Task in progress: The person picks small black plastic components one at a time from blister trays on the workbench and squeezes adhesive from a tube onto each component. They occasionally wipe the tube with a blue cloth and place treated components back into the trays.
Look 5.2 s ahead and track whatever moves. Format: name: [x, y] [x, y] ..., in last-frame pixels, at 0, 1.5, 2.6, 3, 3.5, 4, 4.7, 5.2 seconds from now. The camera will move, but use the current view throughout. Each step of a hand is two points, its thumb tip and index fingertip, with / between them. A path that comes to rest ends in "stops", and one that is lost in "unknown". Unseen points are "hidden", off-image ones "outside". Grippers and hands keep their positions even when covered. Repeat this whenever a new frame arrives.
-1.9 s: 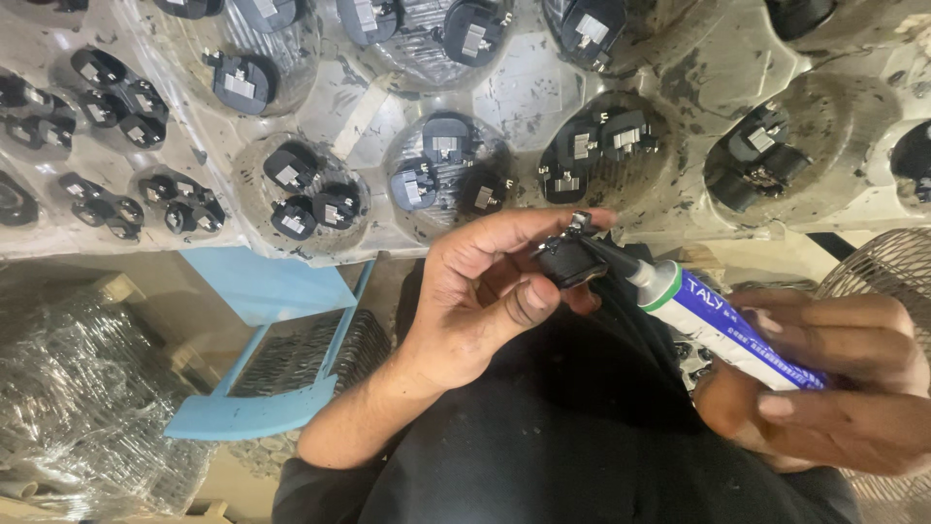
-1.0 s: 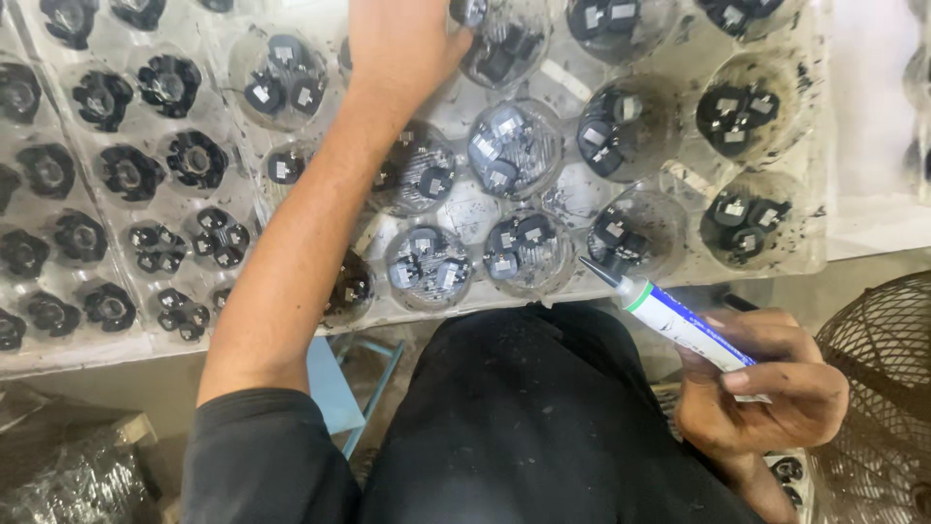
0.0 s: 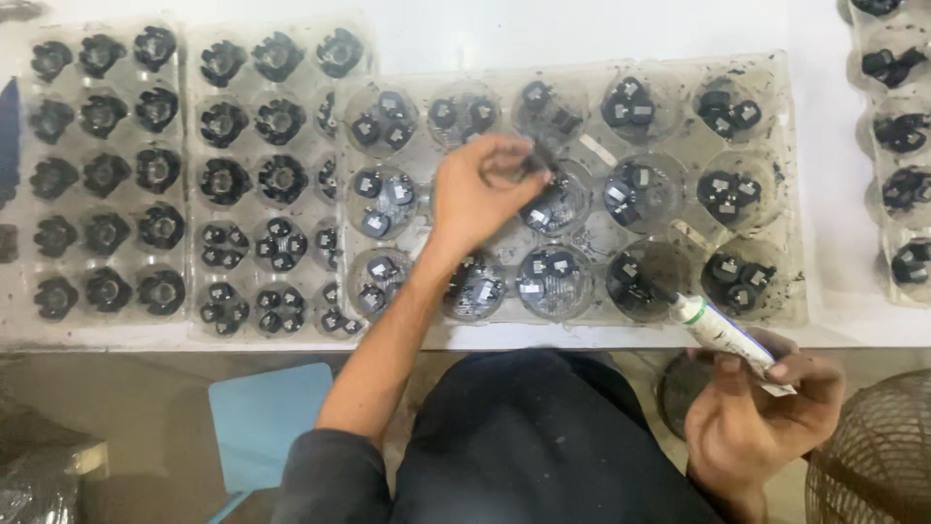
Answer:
blue and white adhesive tube: [724, 335] [639, 341] [643, 405] [633, 411] [627, 410] [624, 403] [631, 394] [620, 391]
small black plastic component: [535, 160] [512, 303] [524, 328] [517, 338] [516, 333] [510, 322] [528, 338] [520, 333]
left hand: [537, 182]/[522, 156] [520, 327]/[506, 279] [529, 357]/[522, 300] [523, 362]/[515, 304] [521, 360]/[515, 301] [517, 350]/[509, 290] [517, 360]/[538, 315] [498, 347]/[533, 314]
right hand: [726, 352]/[769, 374] [651, 373]/[686, 358] [637, 449]/[683, 437] [646, 433]/[678, 448] [640, 426]/[670, 443] [642, 417]/[669, 438] [646, 407]/[672, 439] [643, 402]/[665, 430]

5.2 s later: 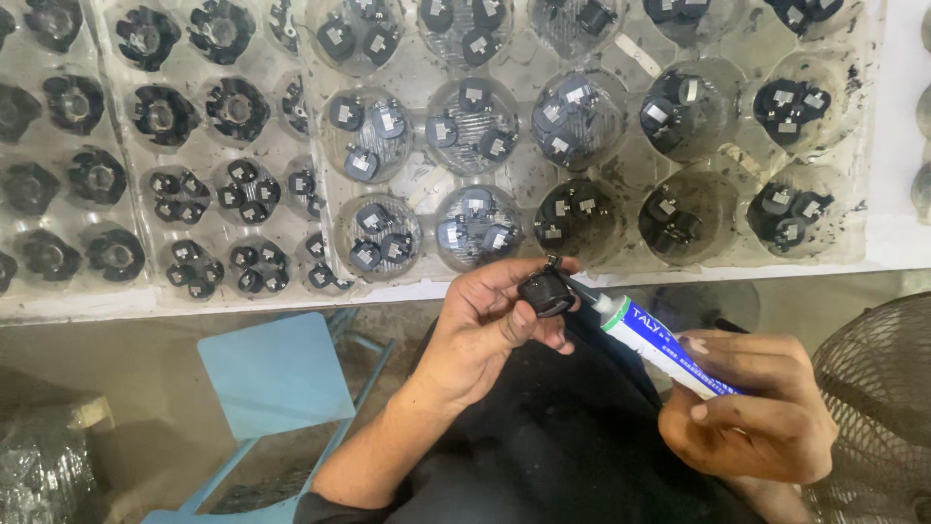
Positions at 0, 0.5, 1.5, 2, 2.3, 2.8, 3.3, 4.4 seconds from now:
blue and white adhesive tube: [659, 348] [730, 332] [796, 250] [857, 206] [821, 230] [840, 276] [830, 292] [840, 288]
small black plastic component: [547, 291] [531, 145] [552, 76] [565, 36] stops
small black plastic component: [594, 17] [594, 17] [564, 35] [586, 108] [656, 209] [696, 224] [697, 231] [691, 232]
left hand: [525, 310]/[559, 267] [536, 170]/[520, 115] [538, 55]/[556, 18] [578, 148]/[543, 112] [650, 238]/[610, 185] [690, 254]/[668, 197] [695, 266]/[675, 205] [700, 271]/[670, 213]
right hand: [684, 358]/[715, 391] [728, 342]/[797, 373] [801, 263]/[860, 274] [860, 226]/[917, 233] [828, 238]/[898, 225] [854, 279]/[927, 281] [834, 313]/[912, 307] [840, 314]/[927, 299]

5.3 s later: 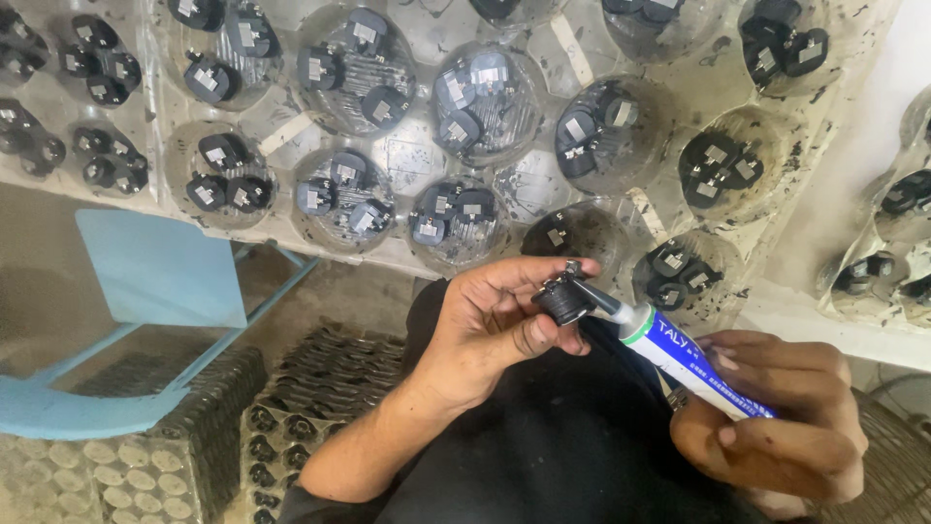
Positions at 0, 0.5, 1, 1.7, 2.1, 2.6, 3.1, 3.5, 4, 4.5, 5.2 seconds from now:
blue and white adhesive tube: [688, 364] [715, 340] [687, 342] [696, 343] [775, 376] [822, 337] [769, 356] [753, 364] [740, 362] [742, 362] [780, 377]
small black plastic component: [564, 297] [541, 229] outside hidden hidden outside stops
small black plastic component: outside outside outside [657, 0] [686, 12] [633, 243] [654, 252] [649, 262] [643, 268] [642, 260] [658, 285]
left hand: [551, 325]/[567, 265] [547, 259]/[533, 190] [524, 2]/outside [606, 18]/outside [632, 31]/outside [653, 254]/[639, 207] [639, 271]/[648, 207] [617, 275]/[640, 211] [614, 285]/[643, 216] [623, 283]/[642, 208] [633, 309]/[650, 244]
right hand: [695, 373]/[733, 416] [707, 383]/[778, 384] [694, 350]/[756, 384] [699, 349]/[763, 387] [796, 381]/[848, 426] [829, 340]/[890, 369] [800, 365]/[843, 386] [773, 367]/[808, 403] [761, 372]/[797, 414] [763, 374]/[802, 410] [771, 404]/[830, 435]

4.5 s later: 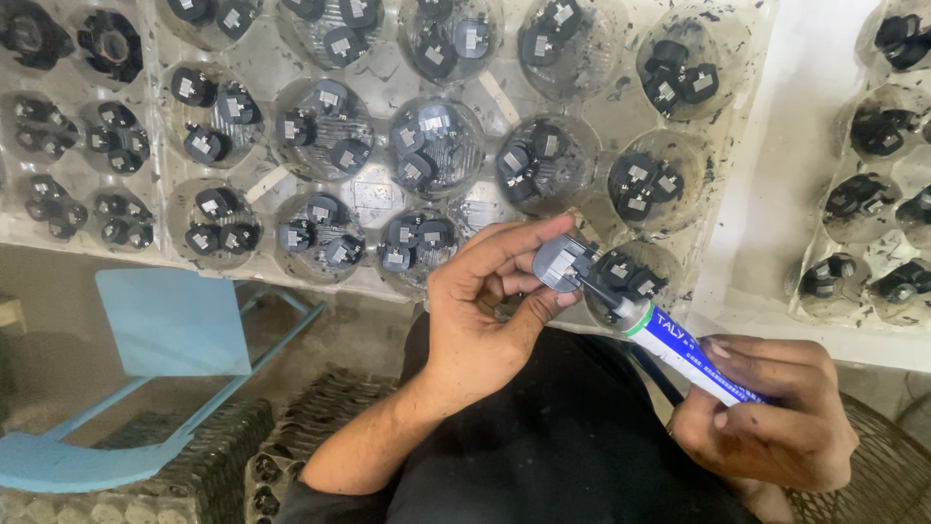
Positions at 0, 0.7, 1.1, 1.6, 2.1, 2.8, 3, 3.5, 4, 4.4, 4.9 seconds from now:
blue and white adhesive tube: [689, 360] [713, 365] [700, 357] [693, 346] [727, 344] [731, 342] [732, 334] [726, 324] [693, 362] [675, 361] [678, 356]
small black plastic component: [561, 263] [583, 286] [580, 286] [574, 277] [572, 70] [584, 72] stops
small black plastic component: [540, 47] [540, 47] [540, 47] [540, 47] [544, 62] [549, 79] [551, 83] [556, 166] [549, 269] stops
left hand: [565, 291]/[566, 222] [574, 313]/[584, 253] [565, 308]/[586, 254] [561, 301]/[578, 247] [554, 94]/[568, 39] [549, 86]/[532, 58] [540, 77]/[524, 62] [555, 195]/[561, 135] [553, 296]/[546, 237] stops
right hand: [712, 370]/[744, 399] [706, 391]/[763, 417] [690, 376]/[748, 404] [686, 371]/[727, 386] [727, 344]/[788, 385] [735, 358]/[789, 381] [739, 352]/[794, 374] [736, 328]/[794, 351] [688, 377]/[746, 394] [682, 368]/[738, 384] [677, 370]/[727, 388]

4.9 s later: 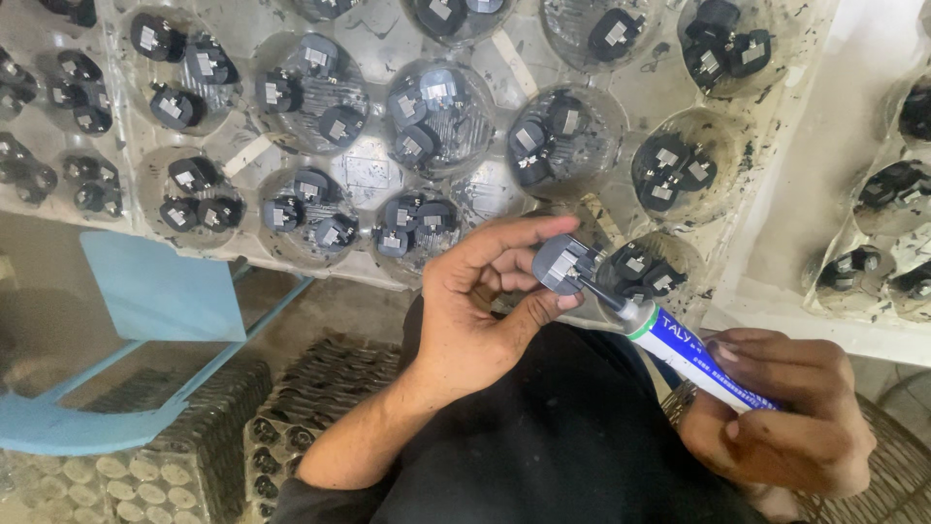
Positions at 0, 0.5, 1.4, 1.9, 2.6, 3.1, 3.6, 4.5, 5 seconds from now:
blue and white adhesive tube: [692, 360] [690, 356] [708, 352] [707, 340] [745, 331] [745, 328] [776, 349] [700, 364] [692, 365]
small black plastic component: [563, 263] [561, 259] [592, 281] [585, 273] [557, 21] hidden hidden [570, 30] [570, 30]
small black plastic component: outside outside outside outside outside outside outside [586, 289] [593, 310]
left hand: [568, 296]/[564, 223] [572, 293]/[567, 220] [578, 309]/[596, 252] [576, 295]/[589, 245] [571, 44]/[534, 14] unknown
right hand: [690, 374]/[745, 398] [700, 376]/[746, 400] [682, 415]/[761, 408] [720, 374]/[784, 394] [742, 338]/[799, 373] [737, 333]/[798, 375] [779, 347]/[825, 388] [709, 360]/[763, 402] [715, 363]/[751, 411]

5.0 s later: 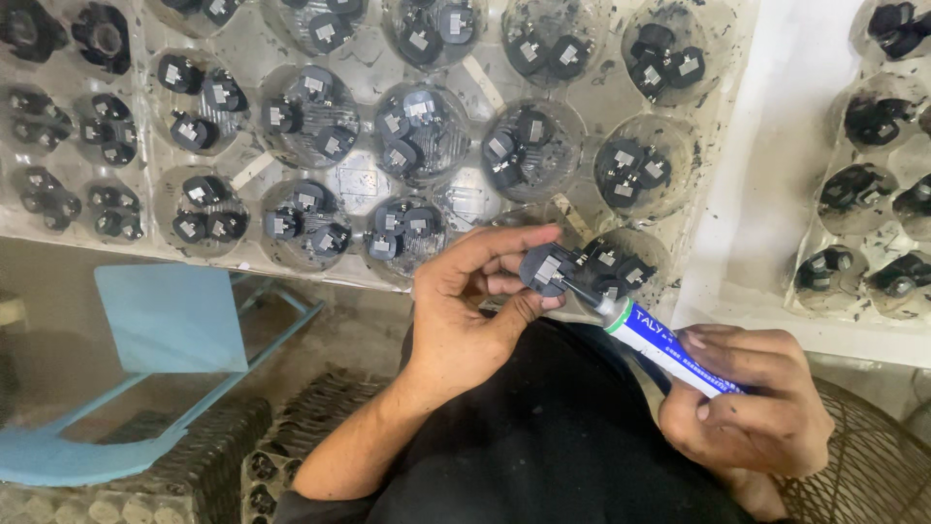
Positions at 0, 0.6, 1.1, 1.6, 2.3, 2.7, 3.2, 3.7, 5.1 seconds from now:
blue and white adhesive tube: [666, 349] [669, 350] [667, 348] [679, 335] [674, 330] [687, 318] [695, 322] [690, 312] [640, 267]
small black plastic component: [547, 269] [547, 266] [546, 261] [557, 269] [567, 269] [558, 249] outside [548, 8] outside
left hand: [545, 292]/[552, 231] [549, 289]/[549, 228] [555, 292]/[549, 228] [551, 290]/[563, 239] [554, 292]/[567, 245] [553, 268]/[558, 216] [517, 19]/outside outside [429, 231]/[418, 215]
right hand: [688, 348]/[722, 387] [687, 353]/[722, 389] [685, 350]/[721, 388] [694, 335]/[744, 377] [691, 336]/[726, 379] [694, 317]/[737, 364] [690, 322]/[743, 366] [686, 311]/[733, 354] [633, 275]/[684, 310]

